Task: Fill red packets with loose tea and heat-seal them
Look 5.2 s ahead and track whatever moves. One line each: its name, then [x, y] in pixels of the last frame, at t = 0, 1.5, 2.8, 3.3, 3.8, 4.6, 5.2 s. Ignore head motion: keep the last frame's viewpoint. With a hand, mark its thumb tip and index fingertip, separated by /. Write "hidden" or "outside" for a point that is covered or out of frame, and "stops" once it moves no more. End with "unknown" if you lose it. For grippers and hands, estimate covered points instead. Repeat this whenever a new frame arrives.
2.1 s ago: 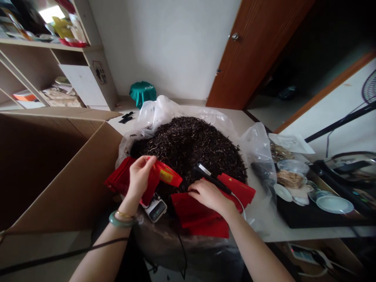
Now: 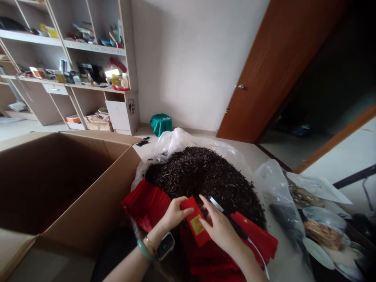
red tea packet with gold label: [196, 220] [192, 231] [196, 226] stops
left hand: [197, 210]/[192, 208] [197, 221]/[193, 223] [194, 210]/[193, 216] [192, 206]/[193, 209] [201, 221]/[202, 201] [194, 216]/[201, 202] [198, 217]/[203, 202]
right hand: [203, 217]/[196, 199] [202, 212]/[203, 220] [199, 220]/[202, 228] [197, 216]/[206, 232] [203, 206]/[200, 218] [201, 211]/[202, 224] [198, 214]/[197, 222]

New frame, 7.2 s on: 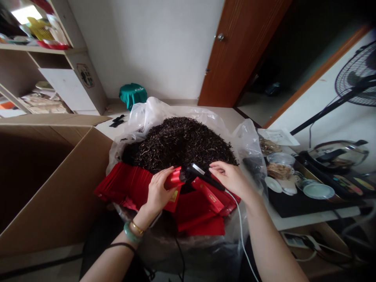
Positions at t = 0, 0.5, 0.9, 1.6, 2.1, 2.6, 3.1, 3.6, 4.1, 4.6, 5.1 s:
left hand: [173, 182]/[174, 171] [175, 185]/[178, 173] [180, 186]/[181, 177] [180, 183]/[177, 176] [178, 183]/[174, 172] [176, 183]/[171, 171] [178, 182]/[173, 171] [177, 182]/[173, 171] [178, 181]/[174, 171] [179, 182]/[175, 172] [180, 183]/[177, 174]
right hand: [207, 170]/[206, 168] [178, 188]/[176, 184] [183, 180]/[187, 193] [200, 168]/[195, 171] [207, 163]/[214, 150] [200, 162]/[202, 148] [202, 162]/[203, 152] [205, 158]/[202, 153] [198, 156]/[197, 151] [192, 169]/[192, 163] [187, 175]/[185, 170]

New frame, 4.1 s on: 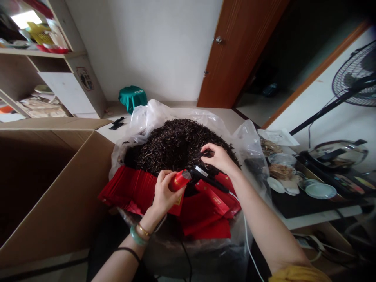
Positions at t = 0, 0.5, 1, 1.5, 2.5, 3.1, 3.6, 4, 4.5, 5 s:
red tea packet with gold label: [179, 181] [179, 184] [179, 184] [178, 184] [178, 185] [176, 186] [176, 185] [173, 187] [176, 184] [177, 184]
right hand: [202, 159]/[201, 154] [197, 171]/[196, 166] [192, 178]/[190, 173] [190, 179]/[186, 175] [188, 181]/[175, 173] [184, 182]/[176, 177] [186, 179]/[179, 176] [190, 173]/[185, 171] [183, 180]/[175, 174] [184, 177]/[180, 178]

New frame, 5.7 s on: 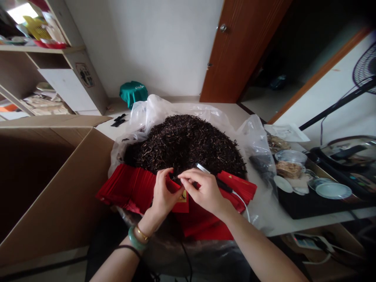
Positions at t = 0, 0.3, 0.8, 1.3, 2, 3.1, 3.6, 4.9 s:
red tea packet with gold label: [173, 184] [172, 186] [174, 185] [175, 185] [178, 187] [173, 186] [177, 185] [181, 192]
left hand: [179, 182]/[173, 170] [173, 183]/[173, 169] [176, 185]/[175, 170] [177, 185]/[176, 171] [180, 188]/[181, 174] [177, 183]/[170, 169] [184, 190]/[179, 168] [184, 185]/[184, 182]
right hand: [183, 179]/[176, 180] [177, 186]/[169, 185] [178, 184]/[171, 183] [181, 181]/[174, 183] [183, 183]/[177, 183] [178, 182]/[175, 179] [185, 182]/[181, 183] [187, 184]/[185, 180]

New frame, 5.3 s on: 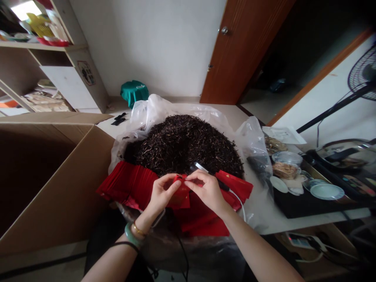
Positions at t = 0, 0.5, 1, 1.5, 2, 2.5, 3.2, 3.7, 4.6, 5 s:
left hand: [182, 181]/[181, 178] [187, 190]/[183, 178] [188, 191]/[182, 185] [181, 191]/[186, 186] [181, 192]/[177, 194] [182, 193]/[177, 194] [181, 190]/[185, 184] [181, 189]/[184, 186] [178, 185]/[183, 185] [177, 184]/[182, 184]
right hand: [185, 180]/[185, 182] [185, 184]/[180, 180] [180, 192]/[180, 190] [182, 189]/[184, 192] [180, 194]/[185, 195] [179, 195]/[185, 195] [183, 189]/[185, 193] [184, 187]/[185, 191] [180, 189]/[182, 193] [179, 189]/[181, 192]

